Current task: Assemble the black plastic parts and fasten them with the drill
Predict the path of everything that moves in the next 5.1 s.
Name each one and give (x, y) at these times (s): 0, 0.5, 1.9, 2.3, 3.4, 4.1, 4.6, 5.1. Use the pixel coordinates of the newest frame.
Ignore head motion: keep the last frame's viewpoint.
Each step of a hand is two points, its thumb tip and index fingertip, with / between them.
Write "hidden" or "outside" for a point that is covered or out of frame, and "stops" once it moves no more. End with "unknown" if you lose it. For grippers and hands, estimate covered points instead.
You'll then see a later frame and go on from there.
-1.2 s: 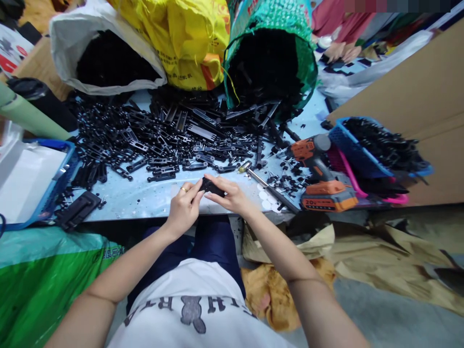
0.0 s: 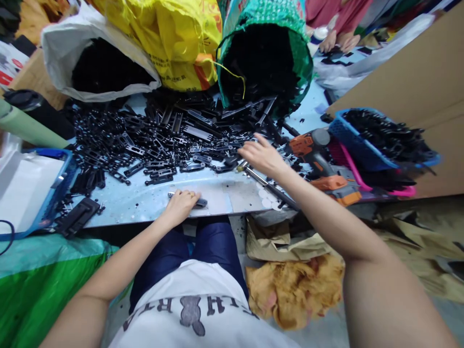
black plastic hinged base piece: (196, 202) (195, 200) (193, 193) (193, 193) (193, 194) (201, 195) (216, 281) hidden
long black plastic arm: hidden (207, 208) (223, 196) (223, 196) (223, 196) (214, 199) hidden hidden
left hand: (191, 202)/(198, 195) (206, 214)/(203, 194) (204, 144)/(204, 144) (182, 158)/(185, 154) (175, 198)/(179, 190) (199, 203)/(194, 194) (187, 276)/(211, 258) (203, 183)/(193, 168)
right hand: (246, 159)/(237, 159) (214, 211)/(218, 206) (228, 173)/(228, 170) (250, 146)/(250, 143) (211, 186)/(209, 187) (214, 206)/(226, 197) (190, 258)/(190, 246) (193, 136)/(194, 131)

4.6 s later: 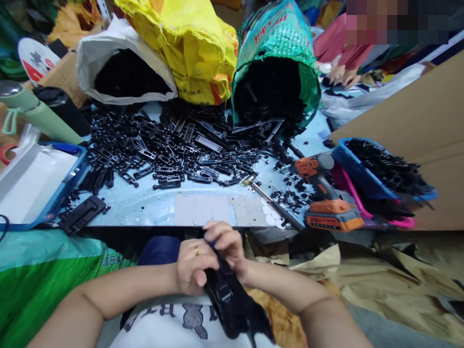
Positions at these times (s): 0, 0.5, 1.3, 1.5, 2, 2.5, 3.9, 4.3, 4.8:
black plastic hinged base piece: hidden hidden (209, 212) (208, 195) (201, 192) (199, 195) (199, 207) (197, 210) (210, 206)
short black plastic link: hidden hidden (166, 188) (179, 194) hidden hidden hidden hidden hidden
long black plastic arm: hidden hidden hidden hidden hidden hidden (216, 215) (214, 214) (225, 214)
left hand: (204, 286)/(223, 271) (211, 193)/(202, 177) (167, 193)/(167, 184) (179, 198)/(182, 191) (193, 201)/(196, 189) (189, 198)/(192, 186) (210, 220)/(207, 202) (208, 222)/(202, 208) (235, 175)/(236, 174)
right hand: (198, 268)/(196, 256) (205, 146)/(206, 142) (211, 211)/(203, 206) (207, 201)/(211, 185) (202, 203)/(197, 187) (201, 201)/(196, 186) (221, 220)/(226, 215) (220, 218)/(224, 212) (232, 219)/(235, 213)

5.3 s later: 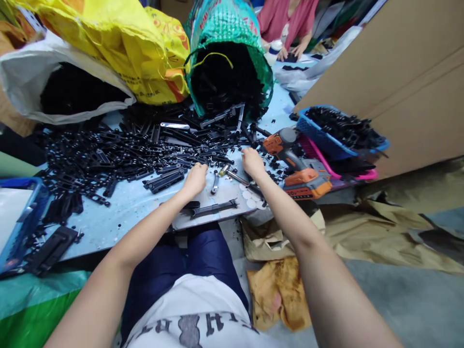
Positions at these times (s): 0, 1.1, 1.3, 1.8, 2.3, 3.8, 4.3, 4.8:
long black plastic arm: (214, 208) (214, 208) (214, 208) (204, 207) hidden hidden hidden hidden
short black plastic link: hidden hidden hidden hidden hidden (112, 202) (113, 207) (165, 212)
left hand: (203, 174)/(205, 173) (161, 205)/(164, 204) (159, 209)/(166, 204) (190, 209)/(182, 205) unknown
right hand: (243, 156)/(240, 154) (195, 204)/(199, 204) (194, 207)/(196, 206) (204, 213)/(216, 208) unknown

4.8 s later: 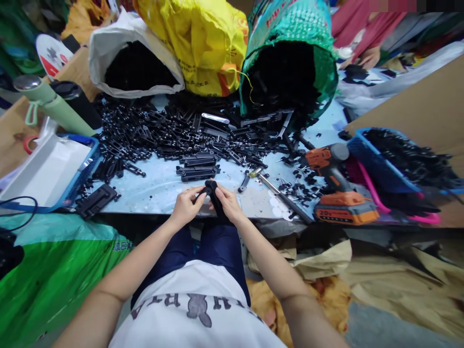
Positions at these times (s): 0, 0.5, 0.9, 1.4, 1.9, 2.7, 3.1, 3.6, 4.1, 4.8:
black plastic hinged base piece: (214, 196) (212, 196) (212, 197) (213, 192) (208, 205) (202, 197) (202, 196) (203, 200) (204, 200) (216, 200)
long black plastic arm: (286, 123) (286, 123) (286, 123) (286, 123) (286, 123) (260, 158) (243, 182) (227, 206) (229, 202) (246, 205)
left hand: (204, 195)/(207, 188) (205, 193)/(210, 184) (202, 200)/(211, 185) (206, 196)/(214, 181) (206, 201)/(221, 194) (208, 199)/(214, 192) (212, 200)/(215, 193) (218, 214)/(214, 196) (219, 212)/(216, 198) (252, 162)/(253, 163)
right hand: (216, 189)/(210, 179) (215, 206)/(210, 190) (218, 206)/(217, 186) (214, 202)/(214, 183) (256, 155)/(257, 150) unknown

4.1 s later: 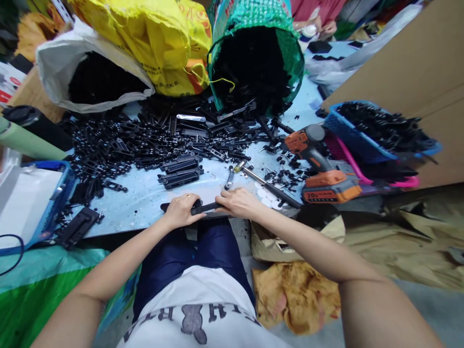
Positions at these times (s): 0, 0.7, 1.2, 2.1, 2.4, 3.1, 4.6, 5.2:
black plastic hinged base piece: (191, 205) (204, 203) (193, 202) (197, 200) (206, 198) (222, 266) hidden hidden
long black plastic arm: (209, 207) (224, 209) (224, 209) (224, 209) (216, 208) hidden hidden hidden
black plastic hinged base piece: hidden hidden hidden hidden hidden hidden (220, 203) (199, 195)
left hand: (206, 217)/(201, 202) (233, 159)/(235, 159) (173, 198)/(173, 198) (176, 200)/(173, 196) (199, 211)/(197, 201) (187, 277)/(208, 239) (175, 209)/(182, 209) (185, 201)/(189, 192)
right hand: (216, 211)/(221, 204) (253, 166)/(252, 164) (215, 200)/(212, 199) (203, 209)/(201, 192) (219, 213)/(232, 205) unknown

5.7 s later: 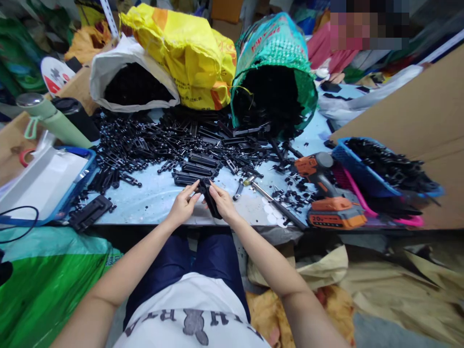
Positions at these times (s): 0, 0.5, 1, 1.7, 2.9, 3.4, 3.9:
black plastic hinged base piece: (210, 198) (190, 220) (211, 195) (210, 197) (213, 205) stops
short black plastic link: (194, 192) hidden hidden hidden (207, 232) hidden hidden
left hand: (196, 194)/(199, 181) (194, 184)/(197, 172) (202, 201)/(206, 190) (202, 207)/(209, 209) (204, 239)/(195, 246) (216, 214)/(213, 193) (202, 212)/(200, 200)
right hand: (210, 190)/(204, 179) (201, 211)/(194, 196) (211, 203)/(205, 185) (221, 203)/(218, 182) (211, 217)/(209, 204) (363, 175)/(351, 167) (403, 151)/(402, 152)

